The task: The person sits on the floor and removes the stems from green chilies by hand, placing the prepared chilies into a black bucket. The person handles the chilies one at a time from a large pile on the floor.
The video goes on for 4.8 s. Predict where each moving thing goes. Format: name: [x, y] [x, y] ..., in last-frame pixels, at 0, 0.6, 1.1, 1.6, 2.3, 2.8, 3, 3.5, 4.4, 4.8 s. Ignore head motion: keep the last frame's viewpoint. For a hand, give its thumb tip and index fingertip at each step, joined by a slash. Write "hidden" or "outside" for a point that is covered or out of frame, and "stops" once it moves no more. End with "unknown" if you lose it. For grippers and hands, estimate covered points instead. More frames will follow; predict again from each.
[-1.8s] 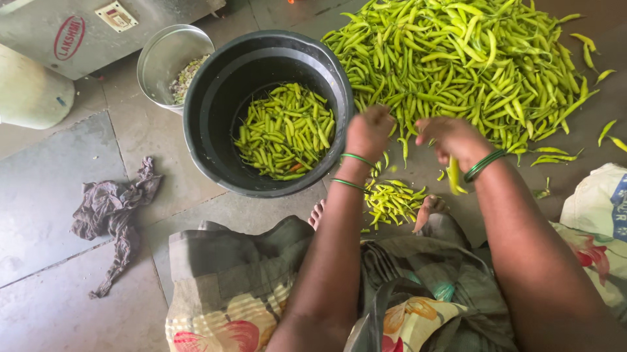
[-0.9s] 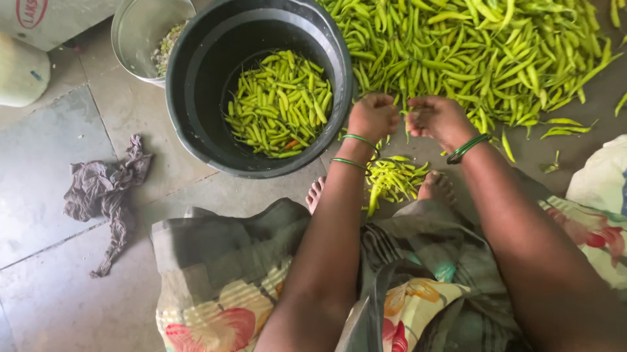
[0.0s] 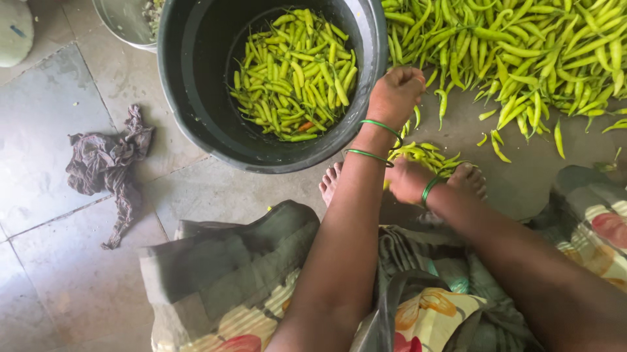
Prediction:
thick green chili: [386, 184] [451, 90] [445, 93] [444, 82] [424, 73] hidden hidden hidden hidden hidden
short curved green chili: [442, 104] [442, 104] [442, 104] [442, 104] [442, 104] [442, 104] [439, 115] [463, 77] hidden hidden
slender green chili: hidden hidden hidden hidden [416, 114] [416, 114] [416, 114] [413, 108] [409, 101] [429, 107]
left hand: [419, 79]/[421, 77] [422, 110]/[425, 114] [424, 68]/[424, 74] [431, 78]/[431, 71] [389, 57]/[394, 57] [338, 43]/[292, 43] [413, 65]/[415, 64] [428, 96]/[427, 85] [349, 55]/[327, 23] [422, 76]/[415, 70]
right hand: [391, 183]/[386, 176] [452, 89]/[446, 80] [445, 84]/[432, 91] [436, 88]/[433, 96] [446, 72]/[433, 54] [433, 132]/[433, 121] [433, 136]/[435, 132] [448, 93]/[442, 92] [408, 135]/[407, 118] [437, 121]/[437, 110]

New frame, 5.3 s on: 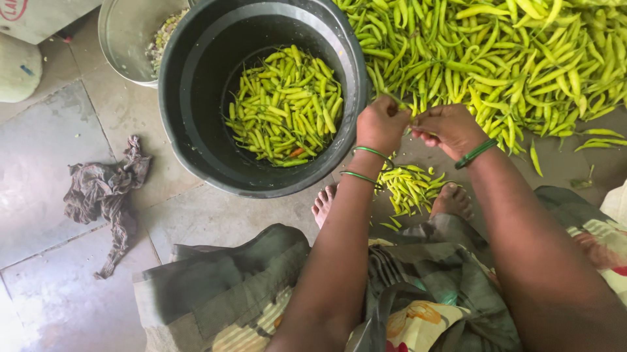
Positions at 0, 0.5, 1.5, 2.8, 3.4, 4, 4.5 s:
slender green chili: [410, 113] [373, 79] hidden hidden hidden hidden hidden
light green chili: hidden hidden [417, 147] [389, 95] hidden hidden hidden
light green chili: hidden hidden hidden [413, 135] [416, 143] [412, 126] [320, 73]
left hand: [406, 111]/[397, 112] [383, 81]/[381, 82] [406, 129]/[403, 123] [382, 95]/[382, 88] [406, 116]/[398, 112] [415, 132]/[410, 123] [335, 92]/[310, 69]
right hand: [416, 123]/[415, 125] [433, 111]/[434, 107] [422, 146]/[422, 139] [430, 132]/[426, 121] [425, 144]/[427, 137] [419, 122]/[418, 120] [429, 139]/[429, 128]

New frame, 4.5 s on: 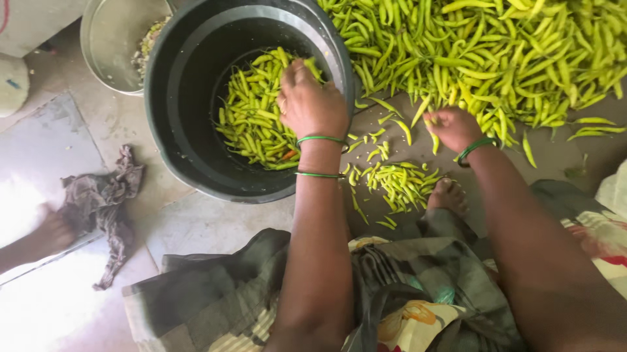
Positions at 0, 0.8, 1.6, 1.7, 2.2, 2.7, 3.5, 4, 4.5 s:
green chili: [403, 130] [398, 114] [357, 58] [321, 77] hidden hidden hidden hidden hidden
small green chili: hidden hidden hidden [410, 129] [410, 129] [407, 132] [336, 56] [315, 77] hidden
left hand: [329, 88]/[302, 65] [402, 112]/[396, 111] [364, 73]/[360, 69] [326, 82]/[312, 65] [393, 93]/[390, 79] [399, 132]/[401, 128] [348, 70]/[335, 56] [333, 73]/[315, 57] [420, 123]/[407, 114]
right hand: [426, 132]/[426, 121] [409, 128]/[407, 131] [408, 147]/[409, 141] [411, 145]/[417, 141] [416, 142]/[420, 140] [421, 134]/[420, 134] [505, 118]/[508, 114] [449, 145]/[464, 137] [449, 127]/[445, 129]

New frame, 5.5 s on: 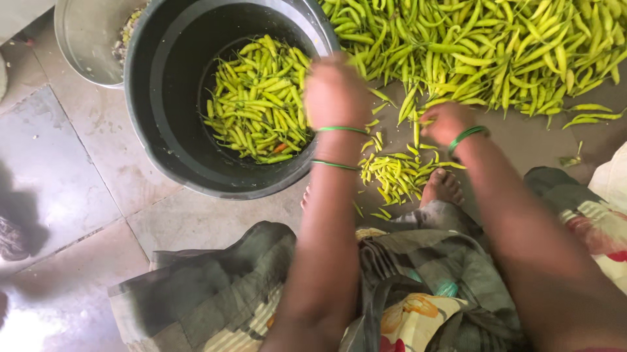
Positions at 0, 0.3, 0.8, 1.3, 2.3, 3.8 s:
green chili: hidden hidden [392, 108] [381, 96] hidden hidden
left hand: [352, 73]/[343, 66] [342, 66]/[335, 55] [388, 121]/[390, 126] [393, 103]/[382, 109] [402, 90]/[404, 91] [404, 86]/[394, 79]
right hand: [424, 124]/[424, 119] [405, 135]/[411, 141] [398, 120]/[395, 117] [401, 98]/[403, 95] [413, 100]/[406, 103] [428, 142]/[430, 140]

